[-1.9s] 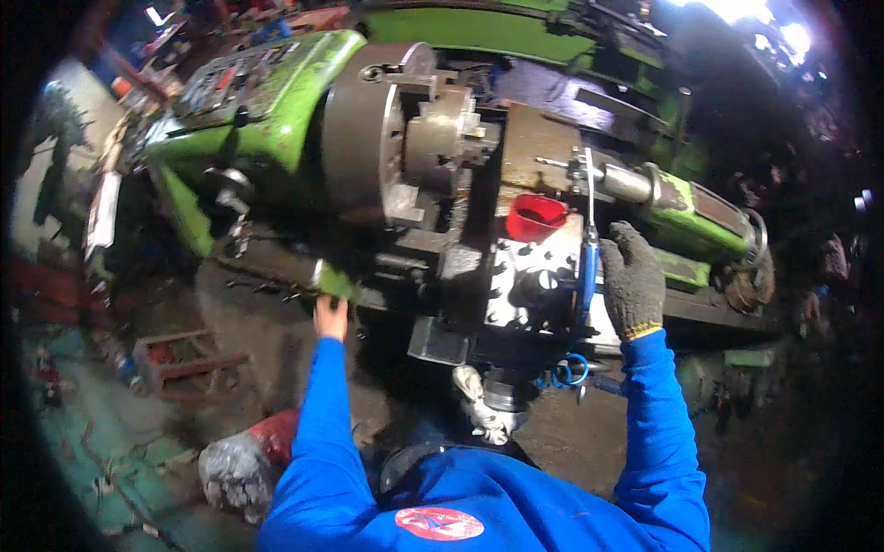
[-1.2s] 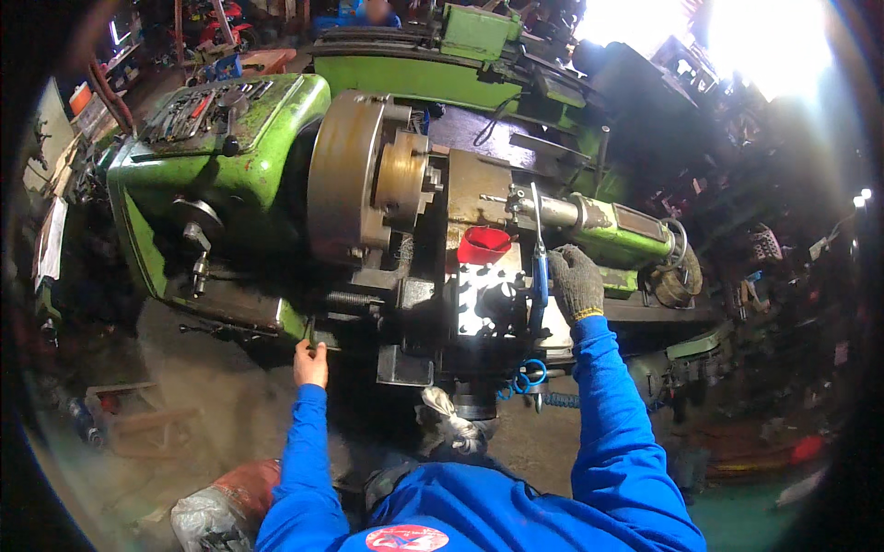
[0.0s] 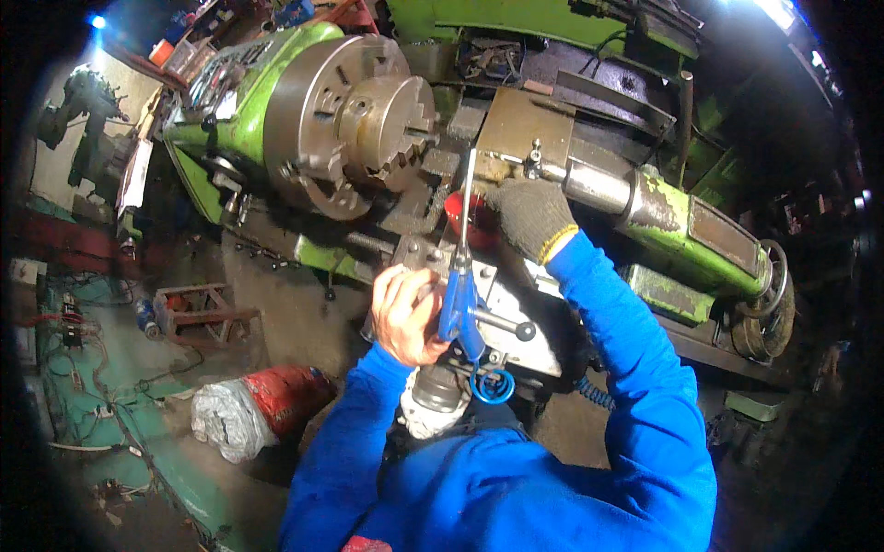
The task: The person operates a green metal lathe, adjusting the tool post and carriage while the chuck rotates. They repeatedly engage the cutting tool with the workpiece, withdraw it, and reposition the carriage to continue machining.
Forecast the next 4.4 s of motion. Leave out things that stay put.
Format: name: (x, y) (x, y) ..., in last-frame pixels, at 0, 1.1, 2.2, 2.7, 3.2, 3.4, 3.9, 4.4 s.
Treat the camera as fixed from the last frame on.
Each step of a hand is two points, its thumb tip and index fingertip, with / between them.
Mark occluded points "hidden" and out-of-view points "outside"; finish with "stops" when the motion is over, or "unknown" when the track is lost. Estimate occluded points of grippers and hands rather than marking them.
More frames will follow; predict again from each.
red-handled brush: (478, 203) (500, 195) (509, 214) (506, 226) (501, 222) (503, 219) (537, 175) (513, 140)
left hand: (462, 339)/(442, 286) (343, 455)/(342, 453) (392, 492)/(391, 491) (392, 484)/(389, 486) (399, 485)/(399, 487) (401, 485)/(396, 485) (396, 482)/(396, 482) (402, 487)/(403, 489)
right hand: (508, 212)/(500, 205) (558, 188)/(559, 172) (539, 212)/(545, 205) (532, 231)/(524, 212) (534, 231)/(524, 215) (537, 231)/(523, 214) (569, 182)/(568, 167) (535, 135)/(530, 125)

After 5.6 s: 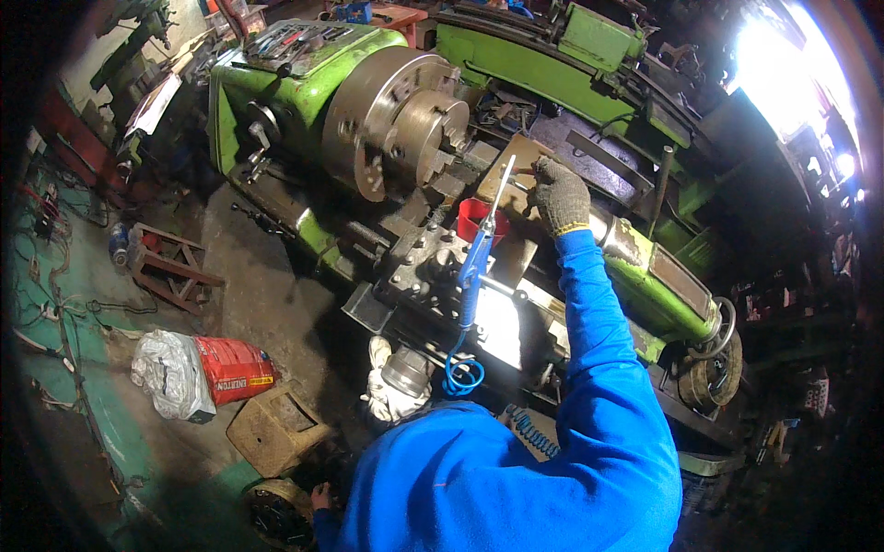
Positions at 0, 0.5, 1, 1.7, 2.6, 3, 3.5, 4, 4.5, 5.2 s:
red-handled brush: (524, 171) (529, 172) (527, 165) (483, 154) (480, 149) (480, 156) stops
right hand: (541, 180)/(536, 166) (545, 187)/(544, 169) (540, 171)/(544, 159) (498, 156)/(504, 151) (482, 156)/(498, 143) (498, 157)/(502, 154) (498, 160)/(504, 159) (494, 171)/(496, 164) (493, 171)/(500, 166) (497, 156)/(500, 157)

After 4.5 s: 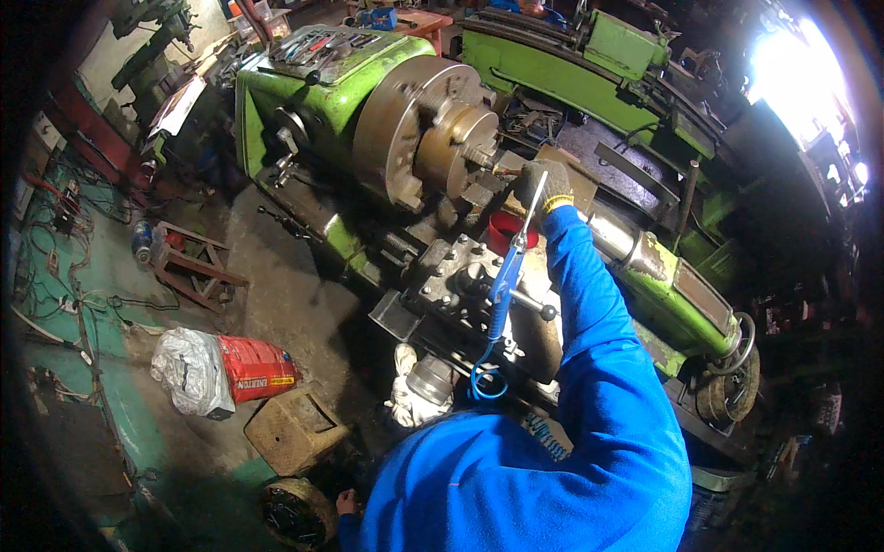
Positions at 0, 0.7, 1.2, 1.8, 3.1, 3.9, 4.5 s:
red-handled brush: (506, 172) (503, 170) (506, 173) (527, 164) (501, 227) stops
left hand: (351, 485)/(350, 486) (350, 490)/(348, 490) (346, 485)/(344, 486) (342, 480)/(341, 483) (351, 438)/(350, 439) (374, 487)/(369, 488) (396, 469)/(387, 469)
right hand: (521, 184)/(527, 178) (525, 169)/(528, 170) (527, 184)/(532, 185) (545, 165)/(548, 160) (616, 396)/(645, 385) (716, 353)/(728, 340) (704, 388)/(708, 381)

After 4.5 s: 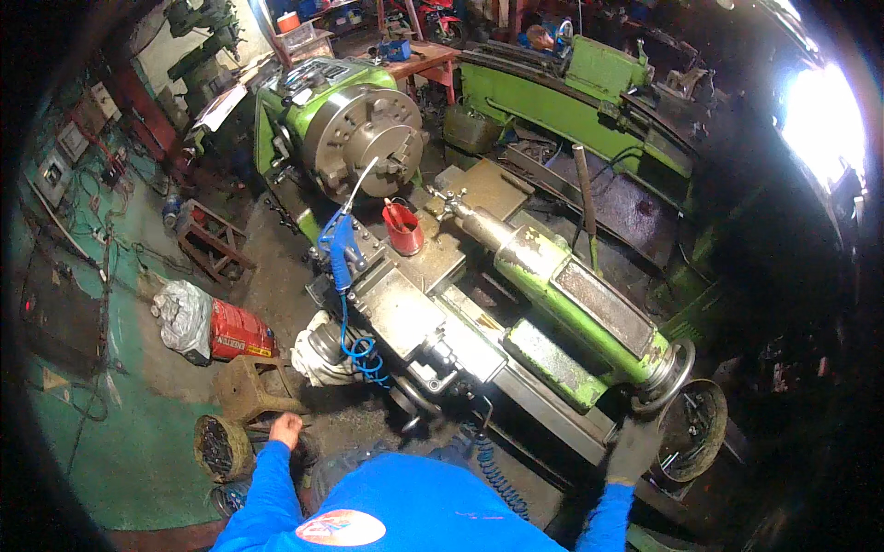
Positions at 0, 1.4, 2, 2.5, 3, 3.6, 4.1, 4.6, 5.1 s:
green lathe tailstock with handwheel: (583, 304) (558, 290) (585, 305) (575, 293) (553, 278) (546, 271) (564, 281) (560, 278) (554, 275)
left hand: (300, 421)/(296, 420) (354, 248)/(350, 234) (352, 245)/(349, 234) stops
right hand: (635, 432)/(643, 424) (673, 335)/(665, 338) (694, 360)/(687, 358) (681, 359)/(680, 356) (666, 340)/(666, 333) (668, 331)/(656, 336) (676, 345)/(666, 353) (672, 341)/(664, 349) (670, 337)/(660, 348)

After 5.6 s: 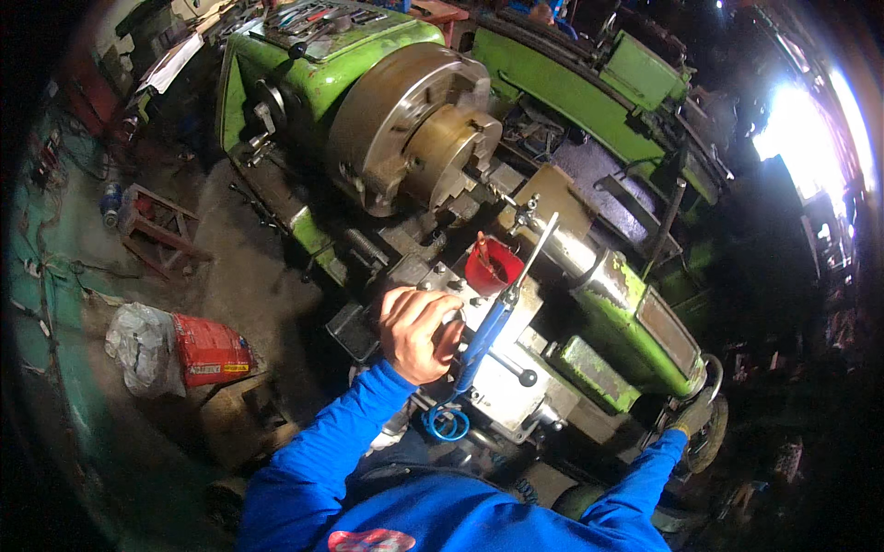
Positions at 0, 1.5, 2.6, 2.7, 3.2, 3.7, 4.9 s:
green lathe tailstock with handwheel: (644, 327) (630, 328) (624, 314) (624, 314) (635, 328) (642, 333) (642, 333)
left hand: (460, 323)/(452, 305) (359, 519)/(354, 518) (376, 502)/(370, 501) (376, 497)/(369, 495) (379, 502)/(371, 500) (370, 500)/(365, 499) (306, 443)/(304, 443)
right hand: (714, 374)/(698, 371) (652, 397)/(670, 394) (646, 390)/(665, 380) (647, 389)/(665, 380) (686, 389)/(688, 384) (675, 420)/(669, 415) (608, 489)/(601, 463)

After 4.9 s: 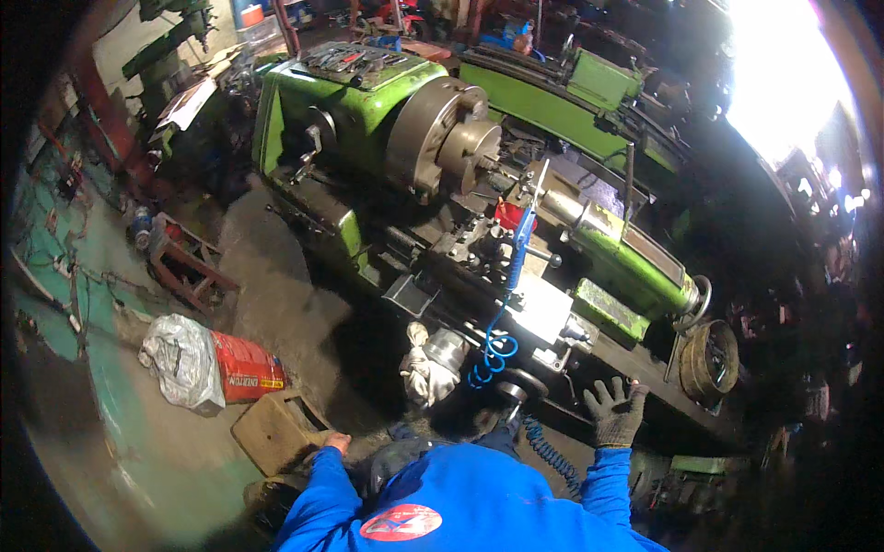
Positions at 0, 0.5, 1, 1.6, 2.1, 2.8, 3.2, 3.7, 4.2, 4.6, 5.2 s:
left hand: (350, 434)/(347, 437) (364, 396)/(360, 398) (331, 418)/(327, 415) (335, 363)/(332, 363) (343, 364)/(340, 365) (340, 382)/(335, 382) (334, 395)/(330, 393) (341, 409)/(338, 408) (351, 388)/(349, 388) (358, 349)/(356, 348) (356, 267)/(354, 266)
right hand: (644, 390)/(631, 377) (578, 439)/(580, 440) (517, 467)/(518, 471) (493, 452)/(494, 456) (470, 491)/(479, 491) (500, 455)/(506, 455) (508, 445)/(515, 442) (514, 441)/(522, 440) (507, 464)/(509, 465) (470, 475)/(473, 478) (519, 490)/(529, 490)

